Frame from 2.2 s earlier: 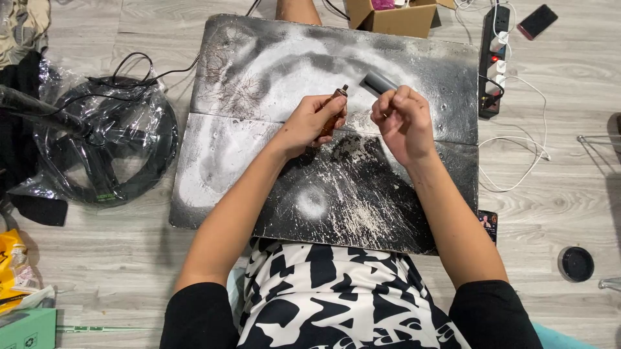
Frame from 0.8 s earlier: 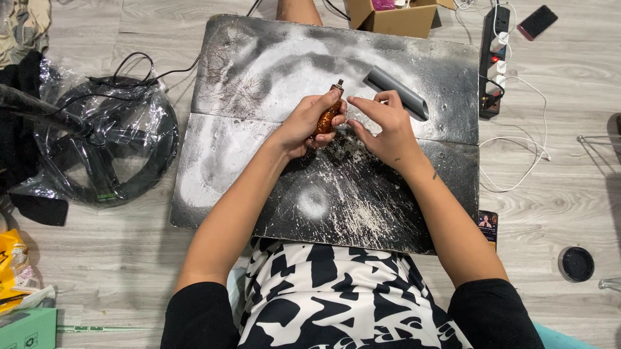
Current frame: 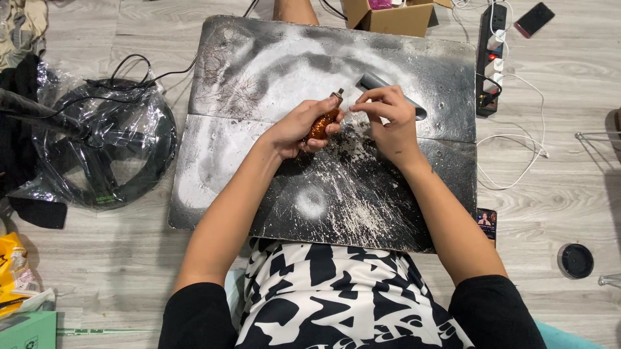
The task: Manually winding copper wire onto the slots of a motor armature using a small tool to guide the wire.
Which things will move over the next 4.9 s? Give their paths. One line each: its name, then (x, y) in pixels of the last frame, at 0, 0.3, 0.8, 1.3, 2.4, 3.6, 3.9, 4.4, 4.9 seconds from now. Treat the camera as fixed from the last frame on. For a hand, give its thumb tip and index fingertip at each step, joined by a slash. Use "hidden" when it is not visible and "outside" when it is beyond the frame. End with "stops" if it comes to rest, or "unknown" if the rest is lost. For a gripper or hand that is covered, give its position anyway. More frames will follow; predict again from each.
copper-wound motor armature: (325, 116) (328, 123) (328, 122) (325, 120) (318, 104) (315, 98) (308, 92) (311, 95) (319, 99)
gray plastic tube with slanted tip: (391, 96) (391, 96) (391, 96) (391, 96) (391, 96) (377, 104) (375, 108) (370, 110) (384, 139)
left hand: (335, 96)/(340, 120) (341, 104)/(341, 127) (340, 107)/(340, 129) (337, 104)/(337, 124) (323, 81)/(330, 102) (327, 85)/(329, 103) (314, 76)/(320, 94) (316, 76)/(323, 95) (323, 80)/(330, 97)
right hand: (365, 101)/(352, 109) (374, 95)/(357, 101) (383, 91)/(377, 88) (391, 90)/(385, 81) (349, 118)/(349, 116) (362, 127)/(366, 138) (371, 137)/(378, 148) (362, 112)/(360, 112) (330, 121)/(329, 120)

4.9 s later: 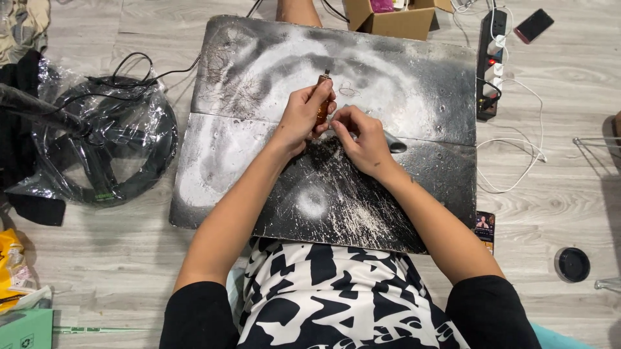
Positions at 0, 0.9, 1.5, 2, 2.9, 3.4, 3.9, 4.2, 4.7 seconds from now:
copper-wound motor armature: (322, 100) (299, 90) (310, 88) (331, 98) (318, 92) (328, 102) (327, 105) (315, 98) (315, 98)
gray plastic tube with slanted tip: (388, 141) (368, 120) (376, 128) (376, 128) (365, 121) (366, 132) (375, 129) (368, 127) (368, 127)
left hand: (327, 81)/(333, 98) (299, 65)/(311, 83) (317, 68)/(323, 86) (348, 96)/(346, 108) (334, 88)/(338, 91) (344, 104)/(345, 111) (345, 106)/(343, 117) (327, 83)/(333, 93) (325, 82)/(332, 93)
right hand: (333, 122)/(332, 121) (382, 127)/(385, 122) (389, 99)/(389, 98) (352, 105)/(345, 97) (349, 106)/(349, 103) (372, 95)/(363, 80) (393, 93)/(388, 91) (422, 83)/(428, 75) (410, 91)/(411, 105)

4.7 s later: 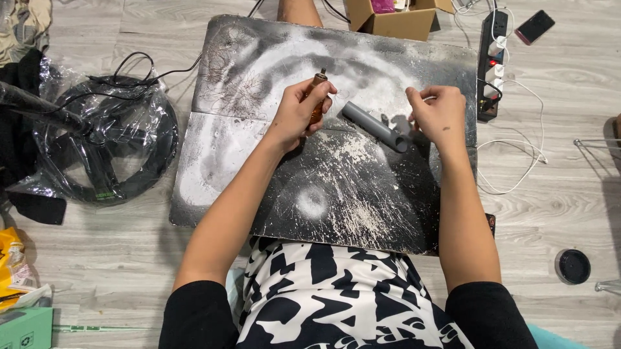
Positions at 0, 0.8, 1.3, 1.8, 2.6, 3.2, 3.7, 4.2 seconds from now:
copper-wound motor armature: (316, 97) (318, 92) (312, 92) (303, 90) (291, 86) (283, 83) (300, 86) (321, 91)
gray plastic tube with slanted tip: (376, 127) (376, 127) (376, 127) (376, 127) (376, 127) (376, 127) (376, 127) (364, 118)
left hand: (327, 82)/(333, 92) (330, 83)/(336, 93) (317, 75)/(326, 84) (309, 71)/(317, 80) (296, 64)/(305, 75) (284, 62)/(294, 70) (318, 78)/(321, 85) (338, 93)/(337, 98)
right hand: (411, 91)/(412, 105) (364, 103)/(364, 103) (378, 99)/(373, 96) (415, 97)/(419, 72) (509, 73)/(546, 47) (567, 80)/(604, 64) (497, 85)/(500, 79) (353, 109)/(354, 103)

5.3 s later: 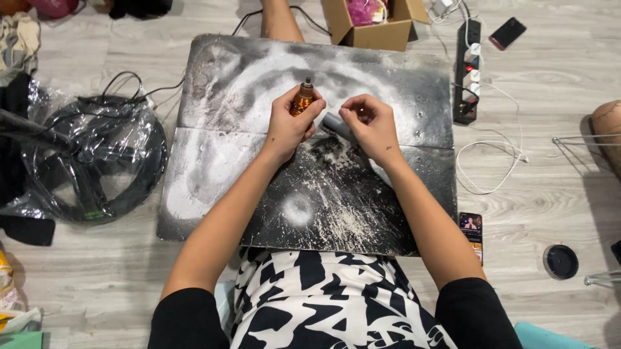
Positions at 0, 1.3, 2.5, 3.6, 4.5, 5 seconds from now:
copper-wound motor armature: (303, 98) (328, 92) (327, 95) (332, 95) (330, 98) (336, 104)
gray plastic tube with slanted tip: (344, 130) (360, 144) stops
left hand: (322, 102)/(319, 102) (346, 93)/(344, 89) (345, 98)/(341, 93) (347, 103)/(346, 97) (344, 107)/(344, 102) (347, 116)/(349, 109)
right hand: (342, 113)/(343, 109) (361, 102)/(362, 100) (370, 108)/(371, 107) (369, 111)/(367, 99) (361, 121)/(360, 98) (362, 122)/(355, 99)

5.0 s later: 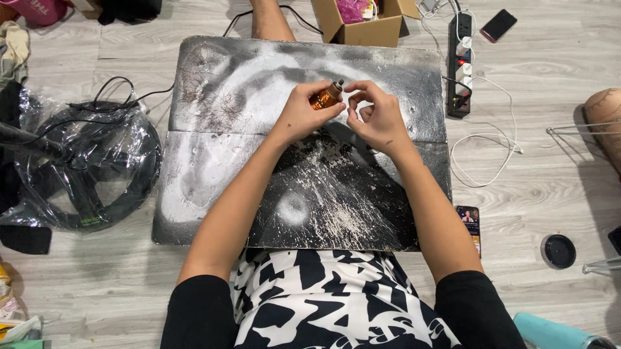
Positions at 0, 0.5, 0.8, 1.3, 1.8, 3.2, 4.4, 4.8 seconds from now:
copper-wound motor armature: (326, 96) (333, 107) (337, 130) (335, 125) (330, 100) (331, 111) (343, 136) (344, 124)
gray plastic tube with slanted tip: (347, 137) (347, 137) (347, 137) hidden hidden (361, 131) (347, 116) (350, 122)
left hand: (338, 107)/(340, 100) (342, 117)/(336, 116) (342, 143)/(341, 136) (349, 137)/(343, 127) (343, 110)/(338, 117) (344, 128)/(341, 124) (348, 145)/(337, 146) (345, 130)/(338, 126)
right hand: (353, 114)/(345, 89) (353, 115)/(348, 101) (350, 114)/(351, 111) (344, 124)/(349, 123) (348, 118)/(347, 117) (351, 114)/(350, 114) (351, 132)/(355, 128) (362, 114)/(355, 104)

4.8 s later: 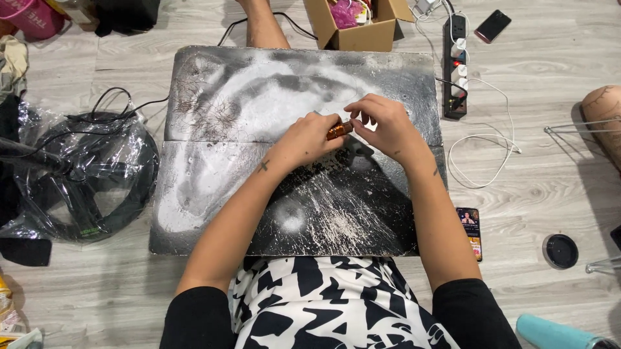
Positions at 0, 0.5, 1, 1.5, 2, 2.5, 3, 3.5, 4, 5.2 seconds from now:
copper-wound motor armature: (339, 131) (342, 128) (342, 123) (332, 109) (331, 104) (328, 104) (307, 90) stops
left hand: (339, 137)/(332, 133) (342, 136)/(335, 128) (341, 131)/(333, 119) (333, 116)/(322, 106) (331, 111)/(323, 98) (343, 103)/(335, 88) (328, 94)/(326, 87) (329, 96)/(327, 90) (330, 98)/(326, 94) (328, 100)/(324, 95)
right hand: (355, 120)/(348, 111) (351, 116)/(350, 107) (353, 112)/(351, 108) (352, 101)/(352, 103) (356, 98)/(355, 99) (365, 91)/(363, 92) (356, 99)/(354, 99) (354, 98)/(350, 96) stops

